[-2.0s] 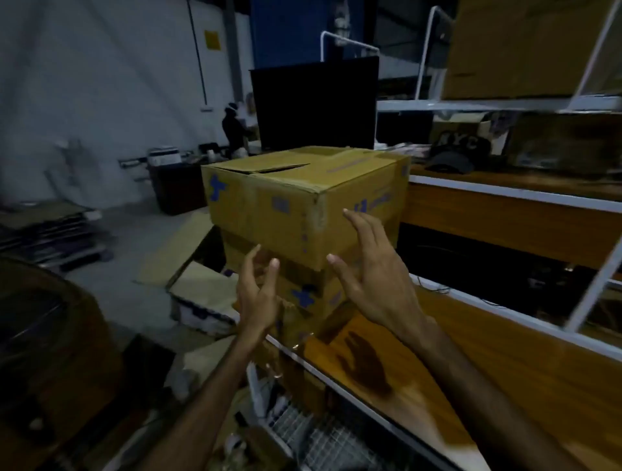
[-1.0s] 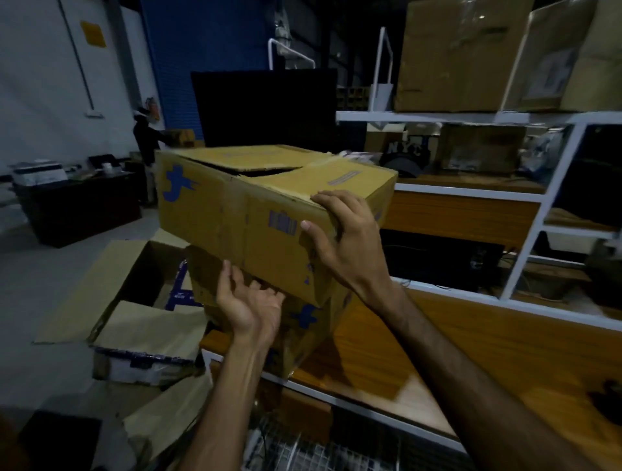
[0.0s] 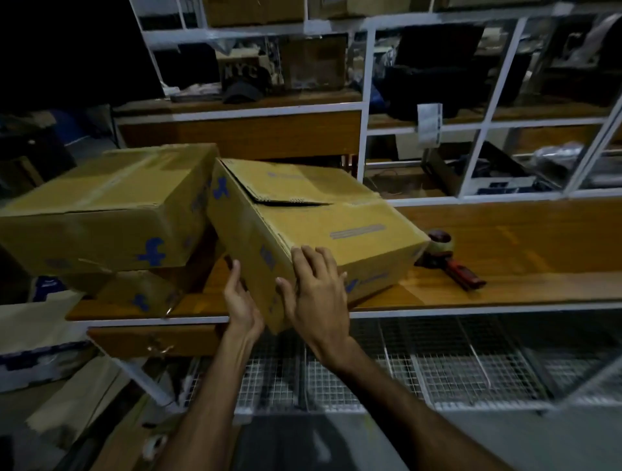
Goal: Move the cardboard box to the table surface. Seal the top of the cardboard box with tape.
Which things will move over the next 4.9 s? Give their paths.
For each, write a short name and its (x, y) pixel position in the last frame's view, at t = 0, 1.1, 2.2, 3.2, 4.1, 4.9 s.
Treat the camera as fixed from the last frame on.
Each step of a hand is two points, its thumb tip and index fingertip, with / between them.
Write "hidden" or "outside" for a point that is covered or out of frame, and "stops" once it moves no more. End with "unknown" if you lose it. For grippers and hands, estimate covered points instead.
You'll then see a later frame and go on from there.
yellow cardboard box: (311, 233) (309, 245) (337, 239) (367, 243) (375, 241) (375, 241)
red tape dispenser with tape roll: (445, 257) (445, 257) (436, 244) (394, 170) (359, 170) (341, 157)
left hand: (242, 259)/(261, 256) (244, 247)/(247, 240) (296, 230)/(274, 224) (332, 232)/(310, 227) (326, 193)/(338, 205) (320, 195)/(323, 198)
right hand: (282, 278)/(298, 249) (377, 248)/(390, 243) (441, 266)/(439, 250) (396, 202)/(399, 180) (365, 214)/(363, 187) (352, 191)/(348, 172)

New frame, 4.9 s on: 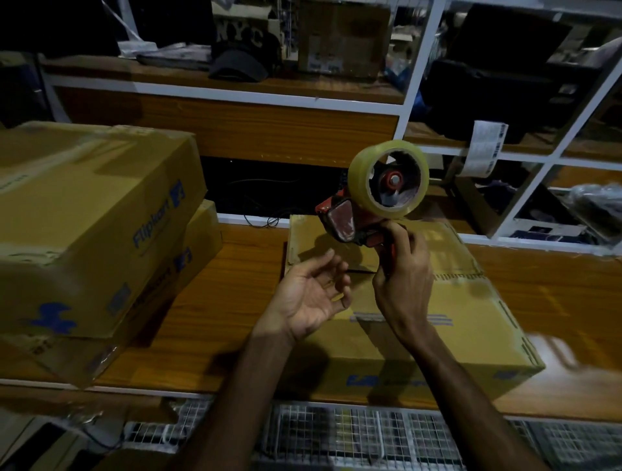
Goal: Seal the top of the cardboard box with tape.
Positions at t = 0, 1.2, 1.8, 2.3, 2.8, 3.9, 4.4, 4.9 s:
yellow cardboard box: (403, 306) (403, 306) (403, 306) (403, 306) (395, 299) (381, 308) (391, 308) (373, 304)
red tape dispenser with tape roll: (377, 199) (340, 212) (342, 222) (339, 229) (337, 233) (418, 244) (499, 253) (501, 252)
left hand: (339, 258)/(342, 265) (261, 257)/(265, 265) (278, 268)/(284, 279) (282, 283)/(280, 288) (301, 276)/(297, 253) (293, 275)/(297, 256) (328, 284)/(311, 266) (530, 313)/(446, 273)
right hand: (385, 250)/(386, 224) (372, 254)/(365, 223) (361, 257)/(365, 236) (360, 263)/(361, 244) (362, 262)/(360, 241) (443, 270)/(435, 242) (516, 286)/(513, 259) (508, 287)/(512, 260)

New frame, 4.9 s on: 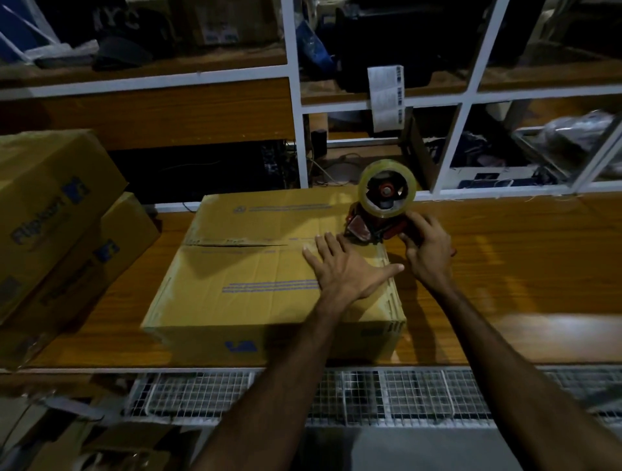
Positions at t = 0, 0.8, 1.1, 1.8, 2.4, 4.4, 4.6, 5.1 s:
yellow cardboard box: (280, 272) (260, 260) (258, 257) (258, 258) (258, 258) (259, 253) stops
red tape dispenser with tape roll: (383, 205) (381, 206) (432, 214) (392, 238) (433, 228) (414, 248) (418, 259) (418, 259)
left hand: (402, 263)/(337, 234) (367, 265)/(322, 233) (359, 265)/(318, 232) (359, 266)/(319, 230) (360, 267)/(319, 231) (359, 267)/(335, 228) stops
right hand: (405, 239)/(405, 212) (419, 239)/(409, 208) (468, 251)/(461, 216) (433, 268)/(417, 238) (460, 264)/(457, 235) (414, 257)/(427, 245) (398, 235)/(385, 242) (368, 257)/(367, 262)

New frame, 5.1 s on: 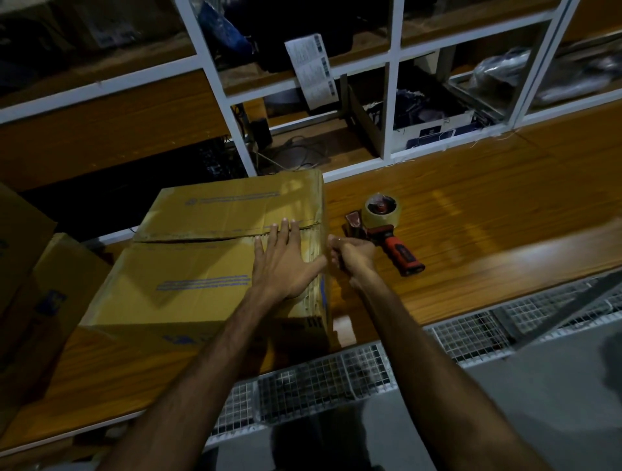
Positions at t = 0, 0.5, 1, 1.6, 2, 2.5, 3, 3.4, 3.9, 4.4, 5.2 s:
yellow cardboard box: (216, 262) (217, 263) (222, 265) (245, 263) (253, 266) (257, 267) (249, 272) (258, 269) (243, 273) (245, 271) (227, 293)
left hand: (324, 253)/(293, 218) (319, 245)/(308, 217) (305, 244)/(314, 222) (148, 232)/(146, 232) (140, 250)/(144, 267) (140, 253)/(146, 273) (139, 253)/(145, 277) (139, 255)/(153, 274) (133, 255)/(142, 277) (126, 263)/(123, 273) (334, 364)/(285, 294)
right hand: (331, 240)/(332, 244) (320, 234)/(314, 229) (303, 245)/(314, 229) (306, 241)/(309, 215) (212, 251)/(258, 233) (126, 278)/(151, 253) (270, 237)/(316, 216) (136, 266)/(188, 246) (245, 246)/(270, 223) (298, 198)/(307, 205) (306, 206)/(316, 208)

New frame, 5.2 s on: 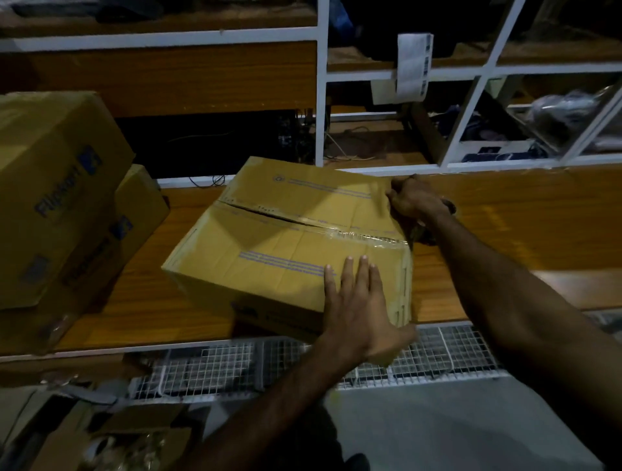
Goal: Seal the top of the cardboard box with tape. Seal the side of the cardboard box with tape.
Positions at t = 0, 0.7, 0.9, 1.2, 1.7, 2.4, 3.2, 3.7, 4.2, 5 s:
yellow cardboard box: (296, 253) (300, 232) (301, 233) (305, 231) (304, 225) stops
red tape dispenser with tape roll: (439, 214) (439, 214) (439, 214) (439, 214) (438, 223) (451, 197) (408, 157) (326, 166) (267, 191) (262, 223)
left hand: (419, 325)/(371, 259) (224, 288)/(249, 266) (225, 291)/(249, 261) (306, 278)/(313, 260) (401, 242)/(395, 224) (419, 190)/(414, 211) (356, 212)/(372, 207) (282, 229)/(288, 232) (186, 269)/(190, 269) (214, 285)/(219, 291)
right hand: (386, 189)/(391, 193) (392, 242)/(402, 248) (392, 240)/(394, 247) (428, 244)/(423, 256) (441, 252)/(438, 227) (450, 232)/(447, 212) (402, 213)/(403, 186) (335, 224)/(331, 196) (298, 245)/(281, 215) (301, 265)/(285, 239)

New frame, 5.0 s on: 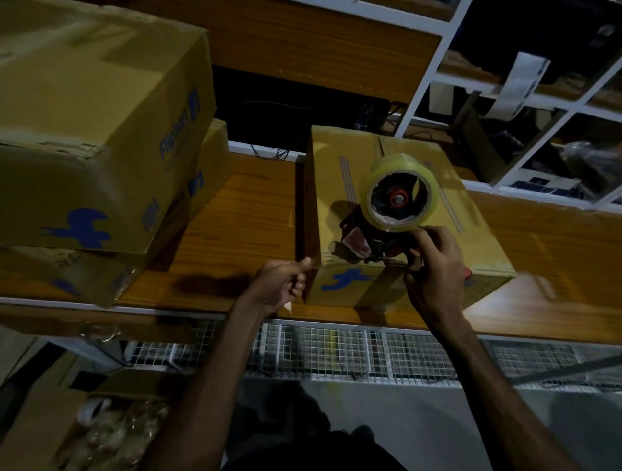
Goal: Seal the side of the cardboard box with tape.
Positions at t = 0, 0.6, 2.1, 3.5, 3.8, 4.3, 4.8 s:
red tape dispenser with tape roll: (393, 212) (394, 217) (394, 218) (522, 224) stops
left hand: (311, 265)/(311, 271) (313, 300)/(304, 280) (331, 272)/(328, 259) (330, 272)/(334, 257) (331, 274)/(331, 255) (480, 273)/(481, 260) (463, 273)/(476, 258)
right hand: (416, 261)/(410, 233) (412, 266)/(409, 240) (410, 267)/(409, 236) (530, 266)/(534, 246) (527, 267)/(533, 251) (522, 268)/(530, 250) (524, 265)/(535, 248)

